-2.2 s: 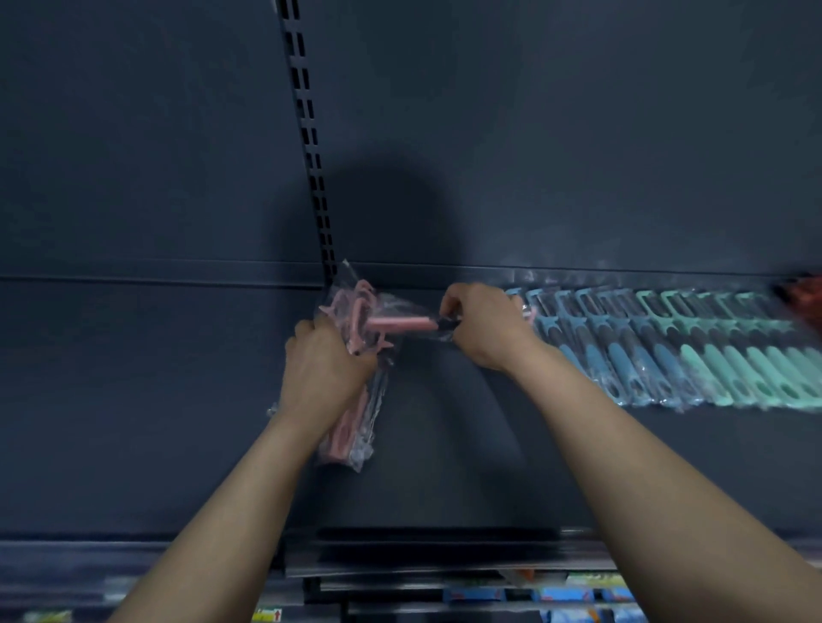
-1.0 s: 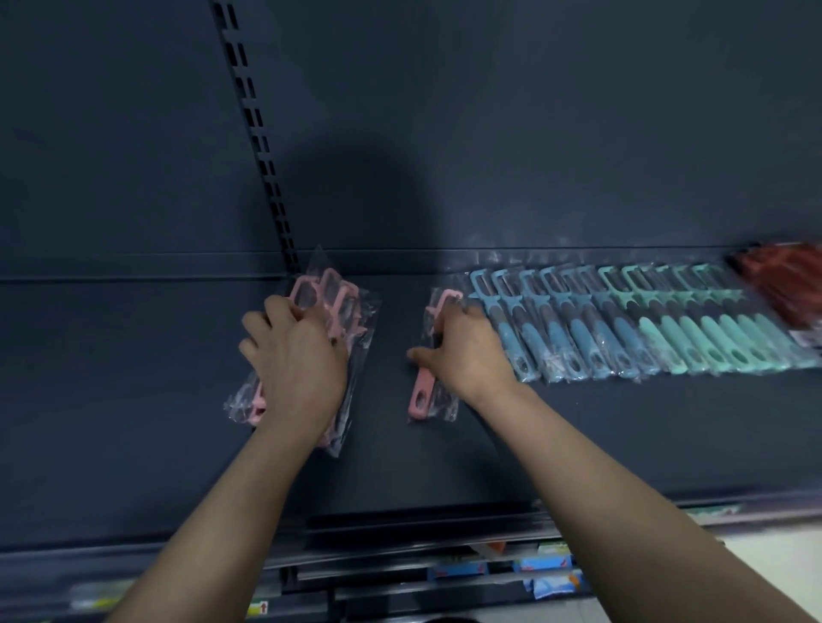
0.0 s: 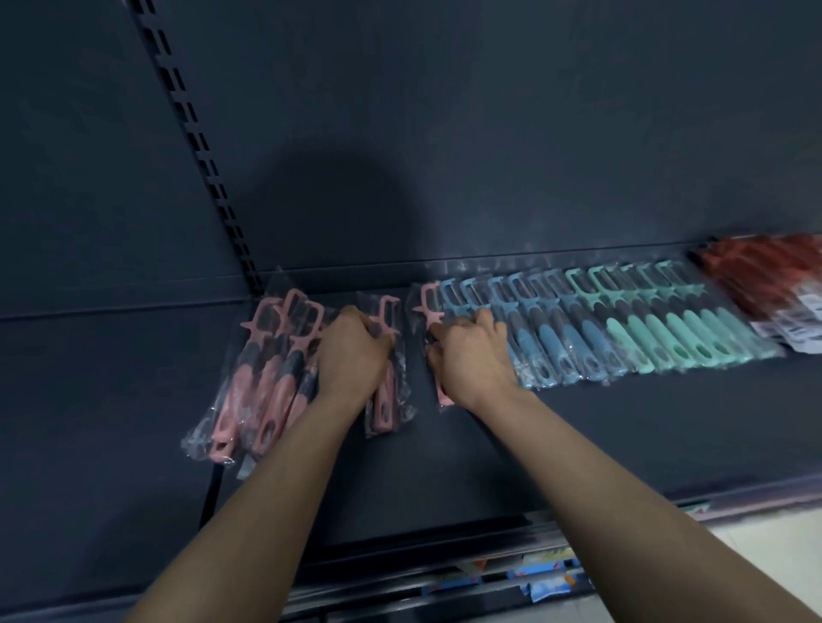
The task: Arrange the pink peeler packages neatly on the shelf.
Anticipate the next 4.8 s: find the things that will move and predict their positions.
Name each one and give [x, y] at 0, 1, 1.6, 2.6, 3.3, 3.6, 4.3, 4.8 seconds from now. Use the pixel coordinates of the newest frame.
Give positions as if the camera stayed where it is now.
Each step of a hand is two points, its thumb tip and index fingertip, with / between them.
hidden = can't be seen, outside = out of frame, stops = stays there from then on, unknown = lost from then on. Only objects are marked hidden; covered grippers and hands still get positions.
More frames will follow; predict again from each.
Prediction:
pink peeler package: [387, 362] [418, 342] [427, 344] [427, 341] stops
pink peeler package: hidden hidden hidden hidden hidden [298, 388] [309, 384] [341, 371]
bunch of pink peeler packages: [263, 376] [263, 376] [263, 376] [263, 376] [281, 386] [276, 384] [282, 358] [264, 353]
left hand: [386, 331]/[371, 330] [409, 319]/[404, 309] [429, 326]/[418, 316] [427, 339]/[422, 315] [281, 361]/[239, 337] [290, 378]/[262, 357] [299, 365]/[296, 340] [280, 354]/[267, 335]
right hand: [436, 337]/[437, 341] [466, 326]/[458, 325] [488, 321]/[468, 323] [446, 332]/[448, 341] [290, 374]/[319, 363] [294, 377]/[300, 366] [310, 389]/[310, 369] [340, 360]/[347, 362]

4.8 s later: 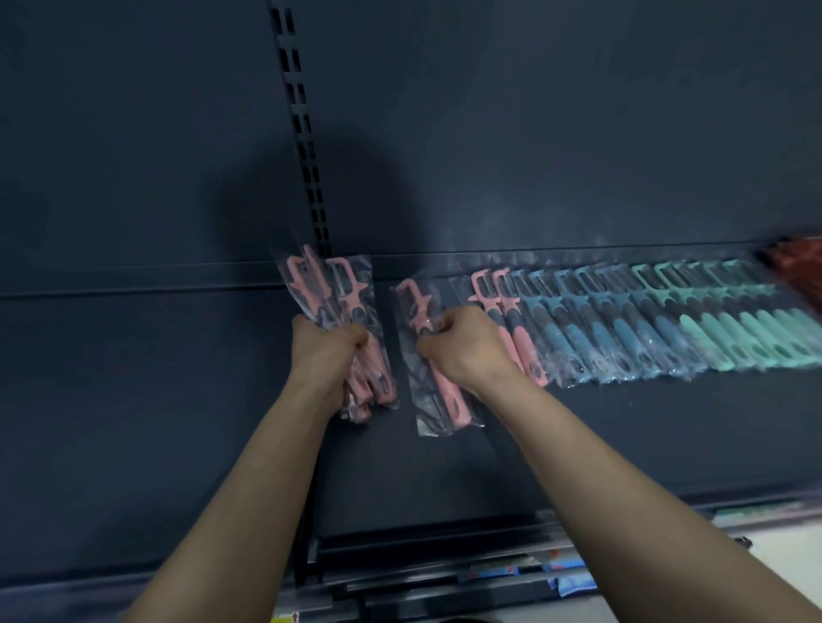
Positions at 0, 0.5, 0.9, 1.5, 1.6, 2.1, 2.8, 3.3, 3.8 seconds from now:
pink peeler package: [434, 356] [474, 323] [470, 331] [476, 329] stops
pink peeler package: hidden hidden hidden hidden hidden [420, 329] [438, 332] [443, 336] [448, 335]
bunch of pink peeler packages: [342, 337] [383, 335] [384, 335] [388, 335] [390, 334] [384, 333] [380, 336] [383, 335] [391, 334]
left hand: [361, 337]/[344, 319] [401, 341]/[388, 317] [403, 342]/[392, 314] [409, 340]/[394, 313] [413, 339]/[399, 312] [404, 310]/[412, 303] [398, 319]/[399, 316] [400, 319]/[402, 315] [406, 327]/[416, 316]
right hand: [425, 345]/[436, 347] [479, 322]/[467, 298] [480, 327]/[475, 311] [457, 310]/[476, 306] [461, 304]/[469, 306] [410, 335]/[424, 316] [463, 335]/[442, 302] [440, 335]/[446, 331] [440, 315]/[442, 325]

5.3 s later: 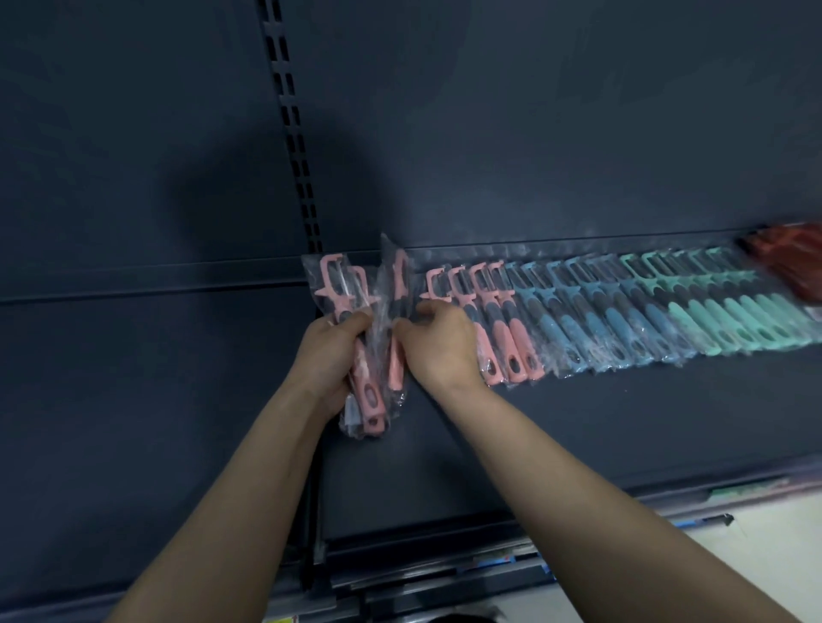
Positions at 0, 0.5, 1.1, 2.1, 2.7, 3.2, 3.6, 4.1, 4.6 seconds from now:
pink peeler package: [397, 321] [416, 331] [427, 331] stops
pink peeler package: hidden hidden hidden [361, 304] [372, 329] [382, 336] [389, 333] stops
pink peeler package: hidden hidden hidden [336, 332] [318, 334] [310, 349] [329, 345] [325, 335] [348, 323]
left hand: [374, 313]/[387, 313] [369, 310]/[380, 313] [364, 319]/[369, 319] [341, 326]/[363, 304] [323, 327]/[332, 312] [311, 342]/[322, 328] [328, 331]/[336, 323] [330, 316]/[320, 307] [344, 310]/[348, 313]
right hand: [405, 319]/[406, 320] [418, 334]/[420, 337] [420, 324]/[427, 313] [364, 309]/[365, 296] [375, 338]/[376, 315] [388, 334]/[386, 320] [386, 331]/[396, 320] [416, 299]/[422, 307] [441, 306]/[440, 306]

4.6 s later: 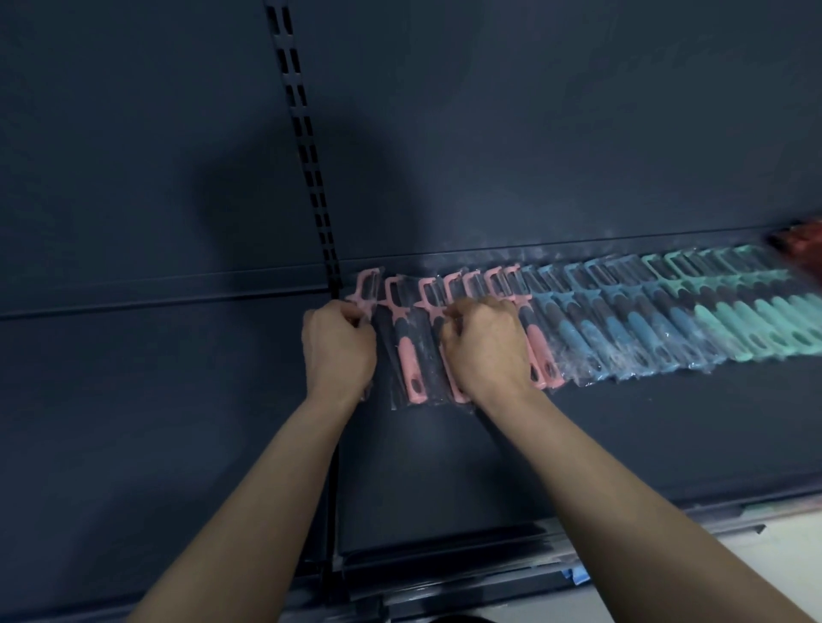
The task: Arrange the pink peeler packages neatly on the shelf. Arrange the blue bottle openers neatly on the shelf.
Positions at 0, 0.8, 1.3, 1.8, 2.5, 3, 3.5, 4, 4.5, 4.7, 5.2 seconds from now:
pink peeler package: [363, 331] [374, 343] [381, 342] [387, 339] [383, 341] [383, 341] [383, 341] [383, 341] [383, 341] hidden hidden
left hand: [358, 319]/[363, 321] [411, 345]/[404, 323] [416, 344]/[412, 322] [424, 334]/[422, 309] [513, 372]/[506, 333] [524, 378]/[507, 332] [409, 379]/[414, 354] [219, 436]/[231, 395] outside outside outside
right hand: [457, 314]/[456, 314] [451, 330]/[447, 339] [449, 325]/[448, 335] [504, 308]/[483, 296] [530, 329]/[516, 332] [556, 326]/[543, 325] [493, 341]/[491, 341] [297, 404]/[308, 374] outside outside outside

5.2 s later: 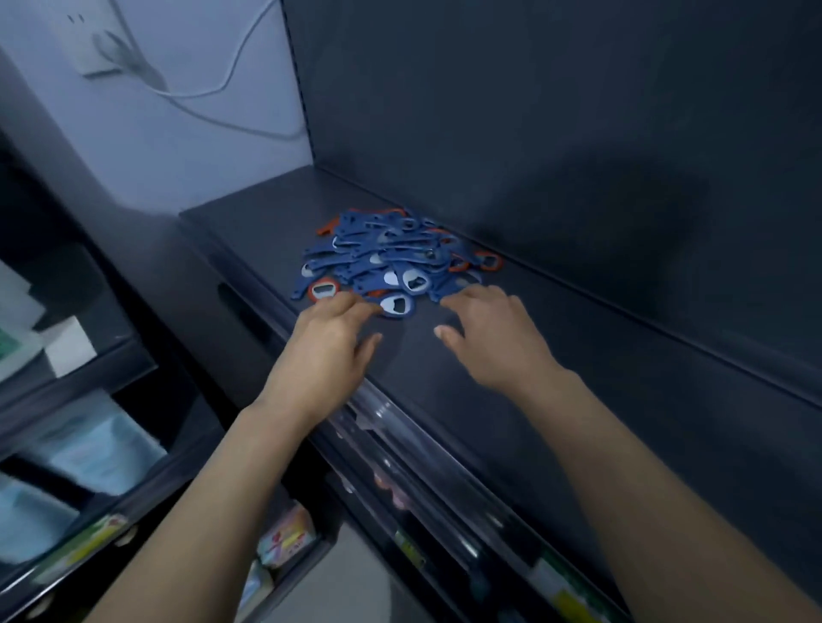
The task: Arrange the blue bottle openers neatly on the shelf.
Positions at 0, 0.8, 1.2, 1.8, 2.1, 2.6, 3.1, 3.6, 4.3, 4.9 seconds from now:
bunch of blue bottle openers: hidden hidden hidden [443, 276] [483, 300] [483, 303] [477, 300] [492, 302] [818, 501] outside
stack of blue bottle openers: hidden hidden hidden hidden [408, 306] [406, 305] [406, 298] [426, 269] [688, 431] outside
left hand: [373, 337]/[374, 310] [400, 297]/[409, 228] [406, 285]/[420, 234] [414, 291]/[429, 241] [431, 315]/[450, 258] [432, 312]/[439, 263] [421, 299]/[413, 273] [443, 272]/[433, 252] [728, 448]/[731, 400] outside
right hand: [435, 321]/[441, 299] [397, 291]/[424, 235] [402, 287]/[421, 231] [461, 285]/[451, 255] [511, 308]/[489, 276] [468, 277]/[533, 291] [461, 294]/[506, 284] [483, 301]/[506, 282] [813, 504]/[813, 436] outside

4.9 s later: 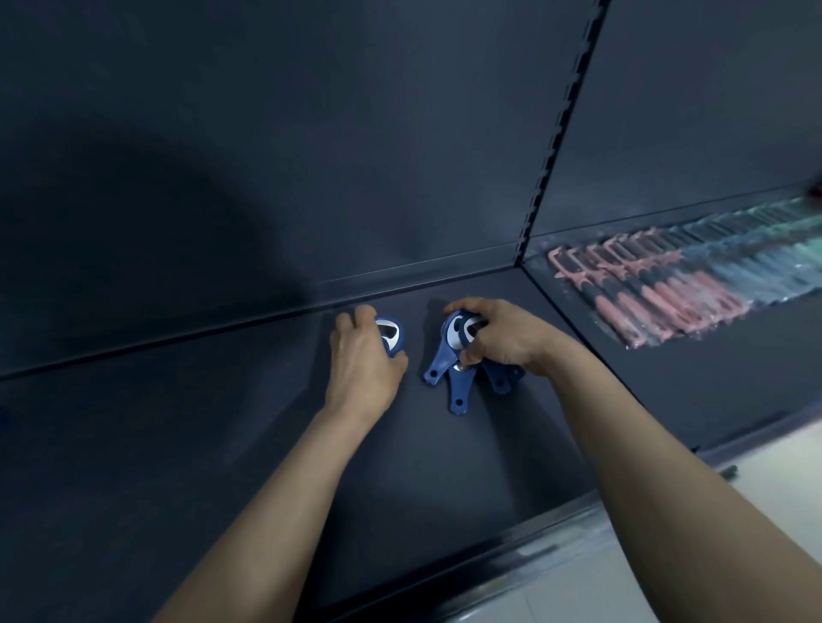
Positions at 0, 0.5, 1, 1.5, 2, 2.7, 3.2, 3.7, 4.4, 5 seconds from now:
bunch of blue bottle openers: [465, 357] [458, 340] [452, 336] hidden hidden hidden hidden hidden hidden hidden
stack of blue bottle openers: [375, 353] [361, 356] [370, 356] [367, 355] [367, 355] [367, 355] [367, 355] [367, 355] [348, 359] [291, 370]
blue bottle opener: hidden hidden hidden [453, 323] [481, 313] [486, 298] [478, 295] stops
blue bottle opener: hidden hidden hidden [441, 351] [456, 350] [441, 310] [444, 301] stops
left hand: [398, 351]/[375, 319] [427, 320]/[404, 300] [417, 338]/[403, 329] [448, 360]/[425, 356] [471, 359]/[442, 366] [447, 312]/[430, 315] [466, 306]/[438, 305] [455, 319]/[443, 295] [342, 368]/[324, 363] [270, 371]/[260, 378]
right hand: [459, 365]/[439, 313] [461, 323]/[460, 269] [479, 329]/[477, 316] [471, 334]/[474, 320] [506, 323]/[517, 317] [494, 305]/[511, 309] [476, 301]/[504, 312] [491, 316]/[508, 318] [367, 348]/[383, 327] [312, 345]/[317, 336]

